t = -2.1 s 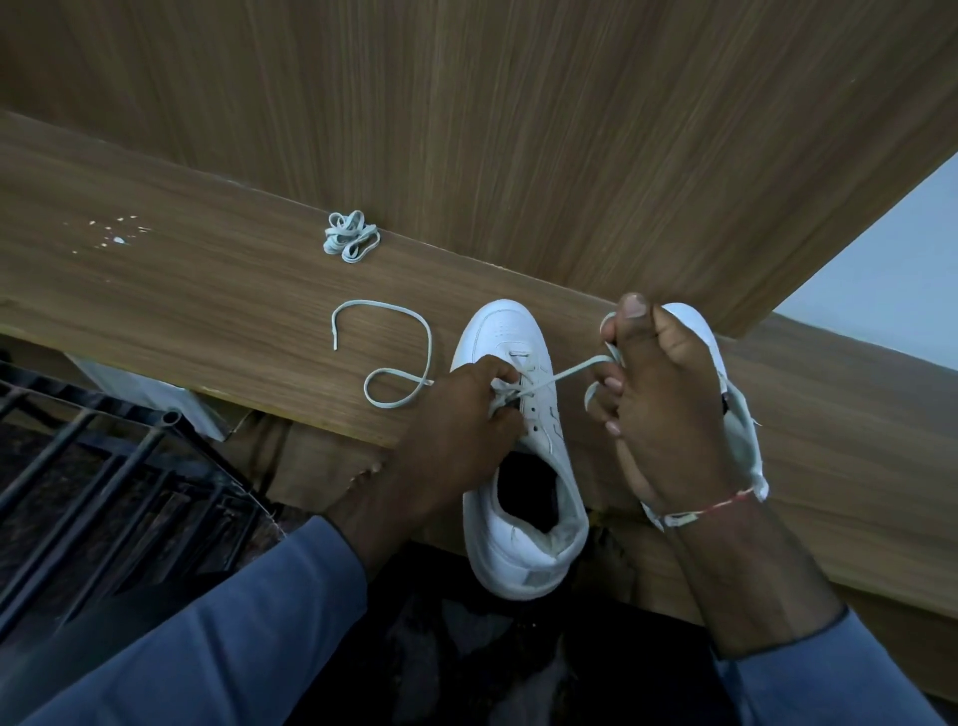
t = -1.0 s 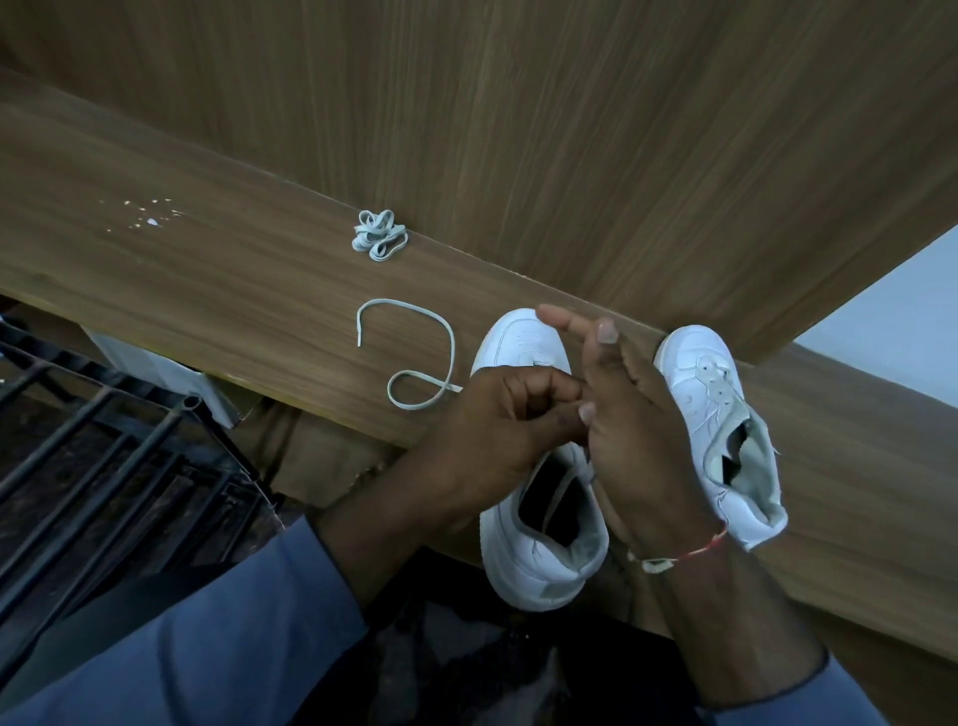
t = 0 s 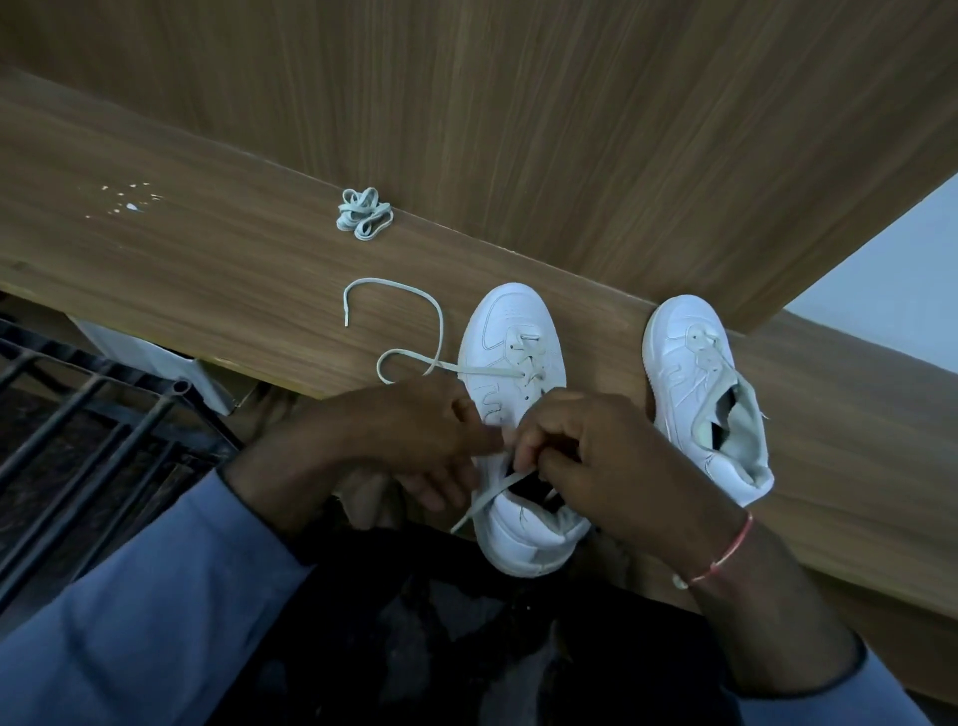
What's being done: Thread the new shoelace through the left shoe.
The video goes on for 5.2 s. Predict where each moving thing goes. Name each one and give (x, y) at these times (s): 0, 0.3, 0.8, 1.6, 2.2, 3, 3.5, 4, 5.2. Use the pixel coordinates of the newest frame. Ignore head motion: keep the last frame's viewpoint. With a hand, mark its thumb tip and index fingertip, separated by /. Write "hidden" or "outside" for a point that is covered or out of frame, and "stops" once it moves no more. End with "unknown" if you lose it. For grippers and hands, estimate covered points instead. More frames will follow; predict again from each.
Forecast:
white sneaker (left foot): (516, 424) (516, 424) (516, 424) (529, 428) (538, 426) (524, 425) stops
white shoelace: (486, 374) (495, 373) (512, 389) (525, 395) (533, 371) (482, 365) (475, 364) (478, 363) (532, 372)
left hand: (525, 437)/(483, 447) (512, 475)/(512, 459) (503, 323)/(517, 350) (511, 387)/(496, 406) (543, 397)/(544, 410) (557, 390)/(546, 400) (540, 384)/(537, 391) (548, 394)/(551, 399) (534, 421)/(534, 356)
right hand: (540, 453)/(510, 464) (545, 451)/(511, 450) (562, 401)/(545, 396) (558, 451)/(545, 402) (565, 417)/(554, 399) (577, 424)/(558, 405) (566, 396)/(557, 398) (568, 389)/(560, 396) (585, 382)/(578, 412)

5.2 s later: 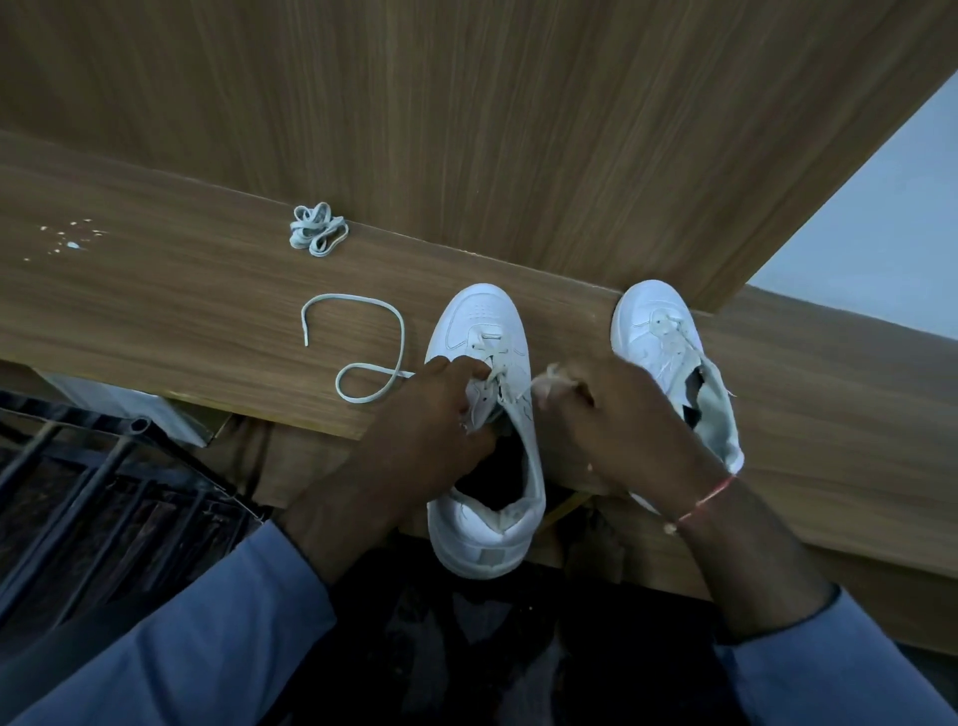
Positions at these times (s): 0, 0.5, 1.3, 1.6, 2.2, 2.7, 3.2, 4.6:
white shoelace: (491, 374) (506, 387) (490, 380) (476, 360) (491, 370) (498, 364) (490, 361) (478, 374)
left hand: (500, 423)/(494, 357) (478, 410)/(487, 364) (367, 364)/(366, 374) (453, 346)/(459, 339) (406, 333)/(401, 332) (467, 331)/(470, 337) (402, 328)/(427, 333) (474, 396)/(479, 409)
right hand: (545, 379)/(541, 410) (712, 272)/(734, 328) (552, 353)/(553, 342) (491, 357)/(476, 293) (647, 290)/(609, 294) (524, 340)/(506, 337) (551, 347)/(525, 362) (501, 393)/(509, 381)

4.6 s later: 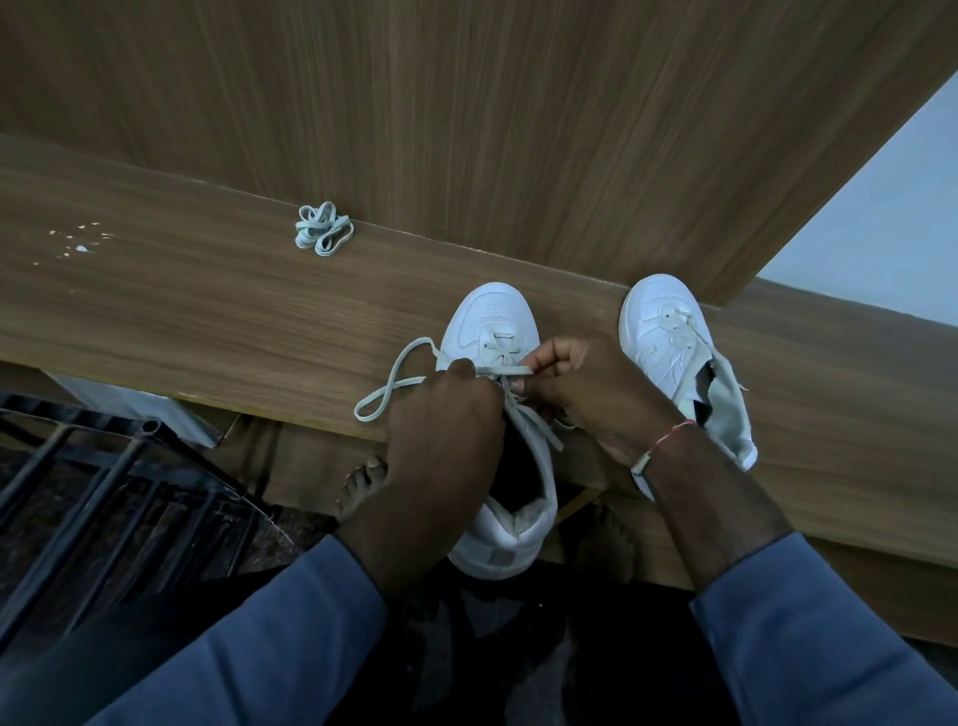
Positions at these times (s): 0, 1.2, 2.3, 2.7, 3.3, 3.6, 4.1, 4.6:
white shoelace: (486, 371) (497, 364) (492, 368) (471, 372) (487, 373) (466, 371) (501, 370) (505, 371)
left hand: (483, 393)/(488, 407) (500, 424)/(486, 390) (472, 383)/(480, 401) (391, 292)/(414, 313) (458, 372)/(459, 395) (390, 271)/(394, 282) (470, 311)/(487, 347) (492, 389)/(473, 358)
right hand: (510, 390)/(518, 378) (508, 372)/(509, 377) (496, 389)/(493, 402) (485, 416)/(493, 343) (486, 399)/(504, 348) (497, 397)/(515, 347) (493, 397)/(518, 347) (496, 398)/(518, 360)

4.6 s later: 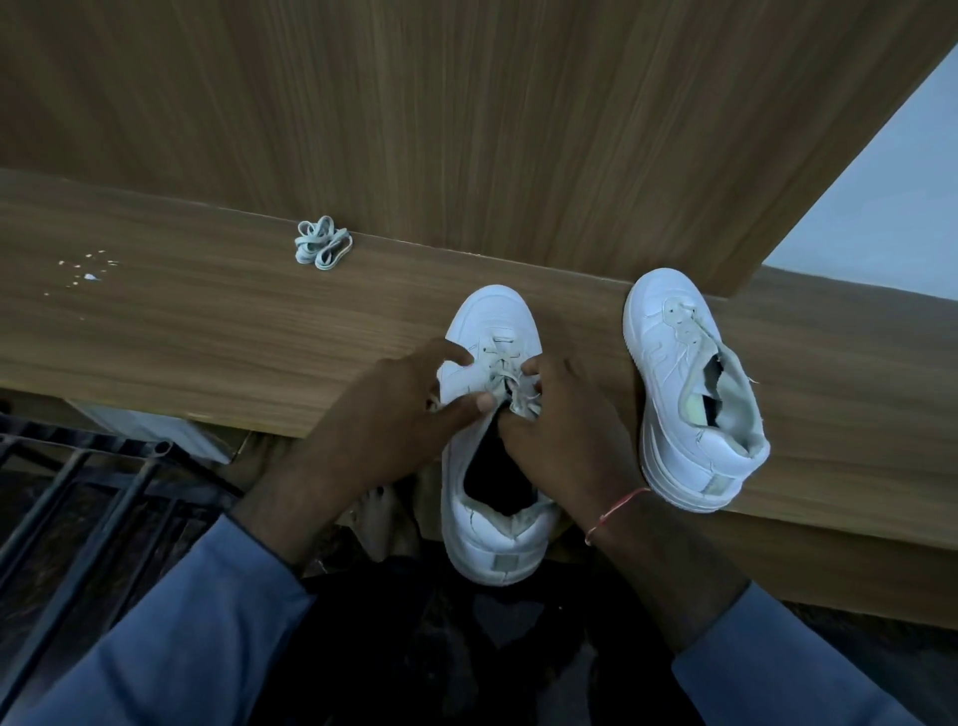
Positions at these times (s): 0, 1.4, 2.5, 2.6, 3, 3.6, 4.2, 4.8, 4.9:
white shoelace: (506, 377) (500, 386) (518, 381) (512, 379) (510, 372) (504, 377) (514, 370) (609, 363) (615, 362)
left hand: (493, 396)/(474, 365) (497, 394)/(476, 423) (393, 380)/(396, 371) (387, 373)/(394, 362) (433, 390)/(433, 348) (501, 387)/(486, 392) (486, 334)/(494, 316) (603, 383)/(620, 379) (581, 348)/(598, 360)
right hand: (499, 404)/(520, 365) (504, 409)/(517, 418) (641, 307)/(620, 279) (593, 323)/(587, 299) (544, 392)/(521, 343) (511, 381)/(520, 394) (536, 337)/(523, 346) (605, 330)/(581, 311) (647, 359)/(623, 366)

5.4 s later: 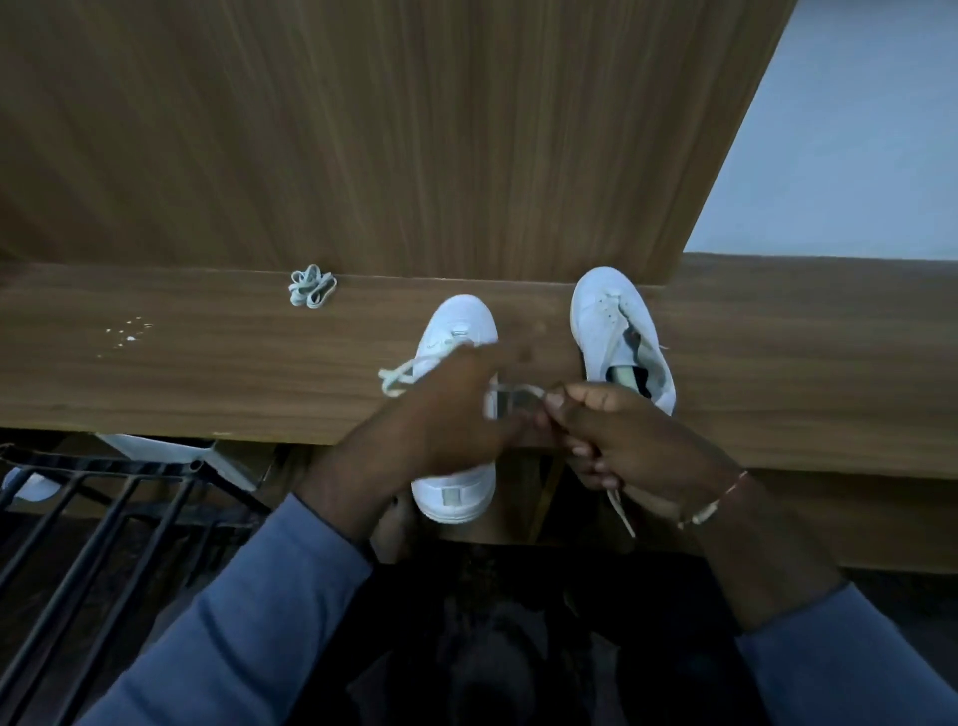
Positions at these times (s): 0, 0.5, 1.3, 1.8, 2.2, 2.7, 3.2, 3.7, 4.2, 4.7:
white shoelace: (516, 392) (462, 376) (463, 376) (434, 391) (438, 377) (447, 389) (429, 360) (430, 382) (428, 365) (430, 364)
left hand: (522, 392)/(533, 373) (548, 423)/(560, 439) (466, 387)/(479, 397) (465, 375)/(483, 379) (474, 367)/(483, 379) (472, 373)/(488, 372) (449, 406)/(475, 396) (462, 422)/(461, 421) (469, 419)/(452, 392) (473, 412)/(442, 373)
right hand: (543, 392)/(540, 428) (606, 311)/(591, 336) (493, 373)/(498, 407) (465, 338)/(479, 383) (482, 337)/(488, 376) (480, 371)/(473, 357) (464, 416)/(463, 431) (485, 386)/(465, 394) (471, 414)/(467, 427) (483, 423)/(470, 423)

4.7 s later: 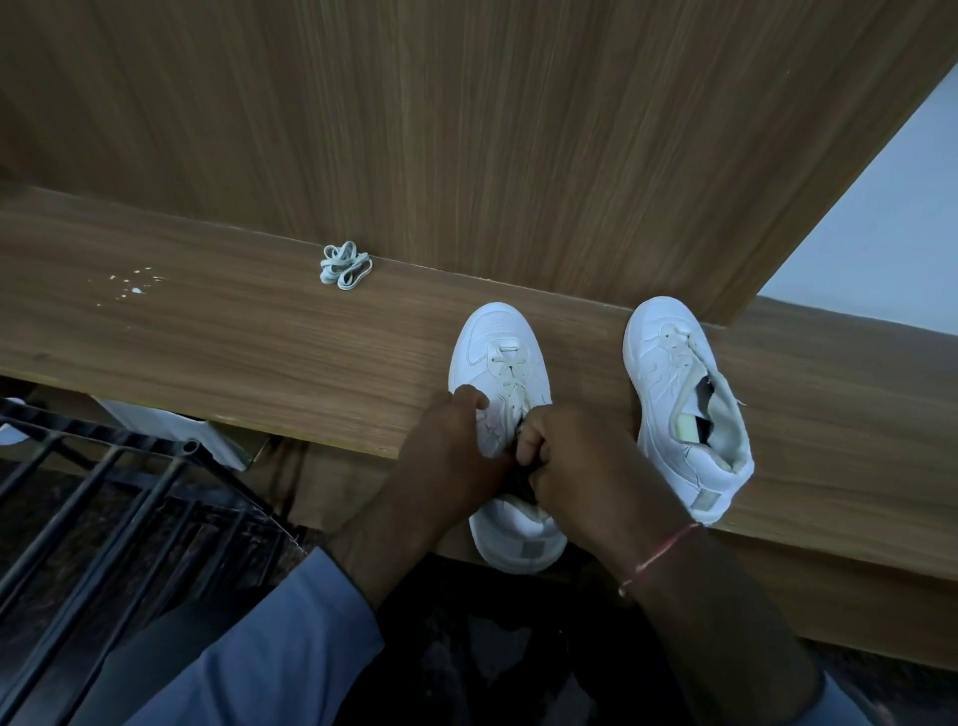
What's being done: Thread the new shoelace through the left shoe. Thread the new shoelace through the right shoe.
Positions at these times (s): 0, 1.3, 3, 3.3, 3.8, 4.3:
white sneaker (left foot): (507, 434) (428, 366) (425, 348) stops
white sneaker (right foot): (687, 407) (687, 407) (663, 422) (622, 464) (613, 465) (613, 465)
white shoelace: (512, 398) (433, 336) stops
white shoelace: (346, 265) (346, 265) (628, 375) (596, 399) (609, 387) (611, 410)
left hand: (521, 445)/(489, 392) (376, 310)/(362, 318) (654, 377)/(664, 389) (618, 400)/(624, 394) (586, 345)/(591, 364) (632, 378)/(631, 391)
right hand: (534, 461)/(517, 457) (434, 370)/(447, 337) (633, 406)/(663, 373) (617, 443)/(635, 385) (867, 389)/(852, 393) (640, 383)/(639, 393)

